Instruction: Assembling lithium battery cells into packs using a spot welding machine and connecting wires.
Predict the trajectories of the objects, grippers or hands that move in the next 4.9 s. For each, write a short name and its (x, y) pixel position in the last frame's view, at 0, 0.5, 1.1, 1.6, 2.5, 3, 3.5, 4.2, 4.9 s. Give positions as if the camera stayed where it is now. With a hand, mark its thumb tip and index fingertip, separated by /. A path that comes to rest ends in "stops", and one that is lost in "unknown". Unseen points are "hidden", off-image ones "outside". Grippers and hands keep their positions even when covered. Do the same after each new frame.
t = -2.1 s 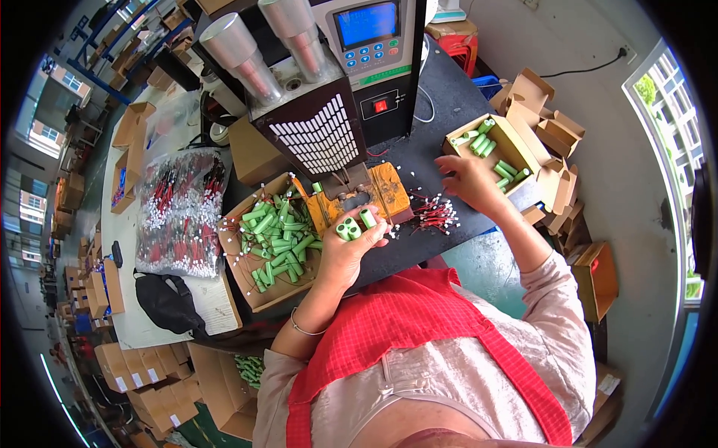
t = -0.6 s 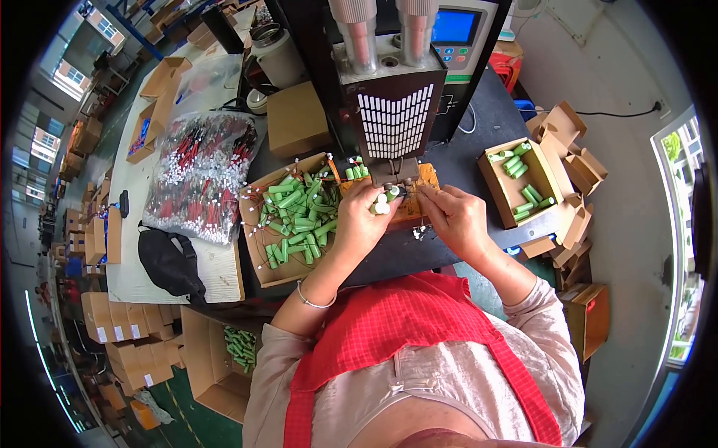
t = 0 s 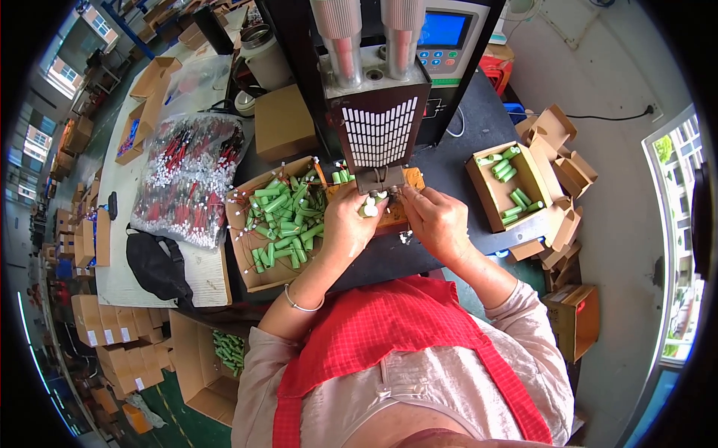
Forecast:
bunch of green battery cells: (371, 204) (354, 223) (353, 213) (367, 208) (273, 222) (344, 222) (371, 206) (349, 213) (363, 205)
red and black connector wire: (397, 192) (399, 233) (411, 219) (400, 217) hidden hidden hidden hidden hidden
red and black connector wire: hidden hidden hidden hidden hidden (446, 187) (394, 197) (394, 210) (390, 195)
left hand: (384, 204)/(380, 191) (377, 233)/(375, 216) (371, 216)/(369, 202) (378, 208)/(375, 198) (288, 216)/(285, 202) (364, 221)/(357, 203) (383, 209)/(379, 196) (371, 222)/(369, 202) (374, 205)/(372, 195)
right hand: (407, 203)/(408, 192) (406, 239)/(404, 235) (410, 208)/(410, 201) (399, 208)/(397, 198) (445, 213)/(453, 213) (446, 193)/(447, 194) (399, 201)/(401, 206) (409, 208)/(406, 213) (403, 195)/(400, 202)

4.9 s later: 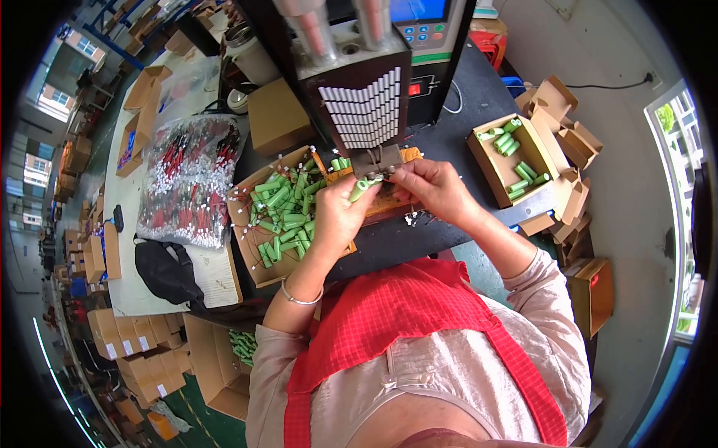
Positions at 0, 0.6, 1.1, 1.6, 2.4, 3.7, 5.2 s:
bunch of green battery cells: (362, 187) (291, 212) (382, 201) (398, 205) (373, 198) (362, 190) (369, 182)
left hand: (373, 187)/(370, 176) (308, 209)/(302, 195) (400, 208)/(403, 190) (415, 214)/(417, 194) (389, 201)/(383, 185) (377, 193)/(374, 179) (378, 194)/(371, 177)
right hand: (402, 174)/(400, 180) (451, 186)/(453, 184) (447, 215)/(452, 217) (460, 216)/(462, 226) (408, 202)/(407, 210) (403, 200)/(398, 196) (417, 173)/(417, 177)

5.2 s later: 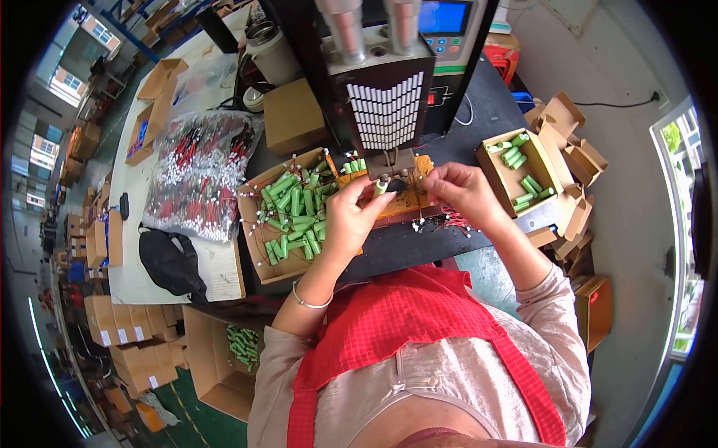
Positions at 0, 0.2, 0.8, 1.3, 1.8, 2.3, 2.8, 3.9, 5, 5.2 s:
bunch of green battery cells: (380, 186) (390, 182) (388, 188) (378, 197) (393, 184) (357, 186) hidden hidden hidden hidden
bunch of green battery cells: (514, 157) (514, 157) (514, 157) (514, 157) (514, 157) (514, 157) (508, 156) (460, 251) (440, 250) (434, 256)
red and black connector wire: (420, 179) (406, 181) (408, 179) (406, 211) (405, 186) (389, 183) hidden hidden hidden hidden
left hand: (388, 197)/(382, 181) (393, 192)/(390, 175) (391, 195)/(387, 181) (382, 212)/(378, 196) (390, 193)/(386, 180) (356, 192)/(351, 179) (423, 235)/(429, 225) (458, 223)/(476, 237) (449, 255)/(452, 235) (448, 264)/(451, 251)
right hand: (428, 179)/(427, 183) (410, 186)/(412, 189) (422, 179)/(414, 187) (423, 212)/(419, 219) (408, 189)/(406, 189) (430, 187)/(428, 178) (518, 168)/(508, 144) (474, 263)/(465, 247) (477, 234)/(476, 228) (461, 196)/(461, 188)

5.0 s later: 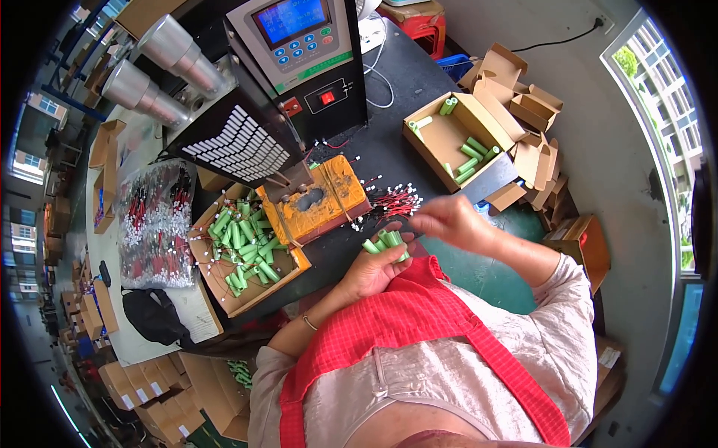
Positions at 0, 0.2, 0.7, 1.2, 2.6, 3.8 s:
bunch of green battery cells: (387, 244) (383, 252) (362, 266) (310, 244) (287, 265) (292, 212)
red and black connector wire: hidden hidden hidden (367, 240) hidden (360, 178)
left hand: (397, 247)/(398, 225) (399, 256)/(402, 242) (378, 266)/(386, 258) (328, 240)/(331, 215) (310, 264)/(306, 247) (312, 205)/(303, 193)
right hand: (417, 221)/(417, 214) (396, 183)/(395, 176) (404, 157)/(396, 150) (386, 249)/(380, 244) (389, 271)/(386, 269) (341, 195)/(338, 192)

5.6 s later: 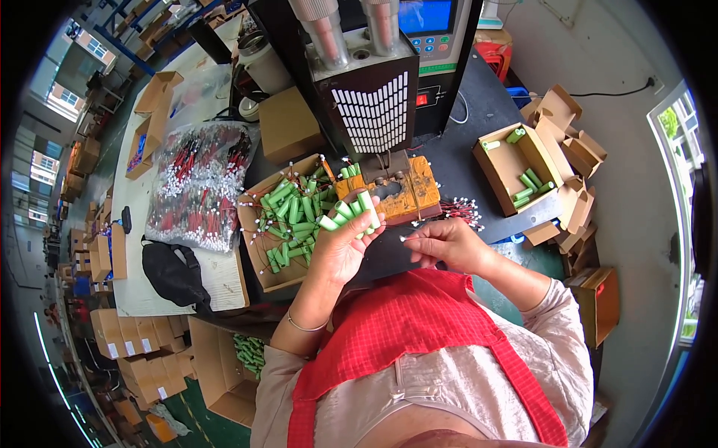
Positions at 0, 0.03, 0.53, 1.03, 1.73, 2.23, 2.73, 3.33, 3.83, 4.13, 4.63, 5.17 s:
bunch of green battery cells: (350, 213) (349, 211) (370, 199) (374, 197) (270, 222) (350, 203) (377, 195) (372, 201) (364, 204) (376, 199) (372, 193) (260, 218)
red and black connector wire: (411, 236) (410, 238) (404, 196) (403, 186) hidden hidden hidden hidden hidden hidden hidden hidden
red and black connector wire: hidden hidden hidden hidden hidden (466, 138) (428, 165) (429, 172) (427, 198) (414, 204) (404, 195) hidden
left hand: (364, 215)/(361, 191) (363, 214)/(360, 190) (385, 200)/(376, 185) (386, 196)/(378, 187) (287, 212)/(279, 198) (367, 202)/(361, 188) (388, 197)/(382, 183) (383, 199)/(376, 186) (385, 208)/(379, 202) (386, 202)/(379, 186) (379, 193)/(375, 189) (275, 215)/(272, 206)
right hand: (413, 240)/(408, 251) (413, 243)/(409, 250) (408, 205)/(408, 196) (405, 190)/(407, 189) (429, 149)/(426, 146) (449, 156)/(451, 156) (406, 179)/(407, 176) (426, 175)/(424, 177) (423, 201)/(427, 197) (416, 209)/(415, 204) (409, 201)/(406, 192) (453, 191)/(457, 188)

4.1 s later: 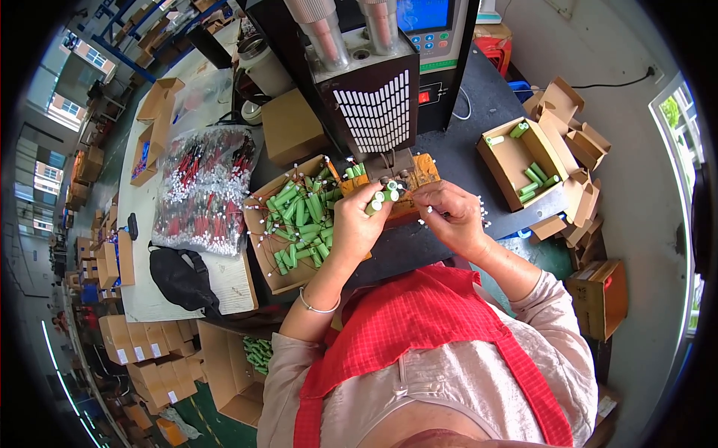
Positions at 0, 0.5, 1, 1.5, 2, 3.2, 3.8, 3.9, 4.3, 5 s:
bunch of green battery cells: (381, 198) (378, 192) (266, 220) (301, 233) (353, 232) (384, 196) (375, 200) (369, 202) (380, 194) (295, 204)
left hand: (392, 201)/(384, 185) (384, 193)/(381, 188) (281, 217)/(278, 208) (318, 231)/(316, 215) (372, 235)/(370, 216) (399, 197)/(393, 185) (394, 203)/(390, 193) (388, 209)/(386, 199) (393, 197)/(388, 183) (310, 199)/(306, 188)
right hand: (422, 207)/(421, 202) (414, 199)/(411, 191) (458, 188)/(462, 185) (472, 188)/(474, 185) (479, 207)/(475, 199) (420, 191)/(420, 196) (424, 196)/(421, 199) (421, 196)/(418, 200) (406, 186)/(403, 196) (463, 230)/(468, 224)

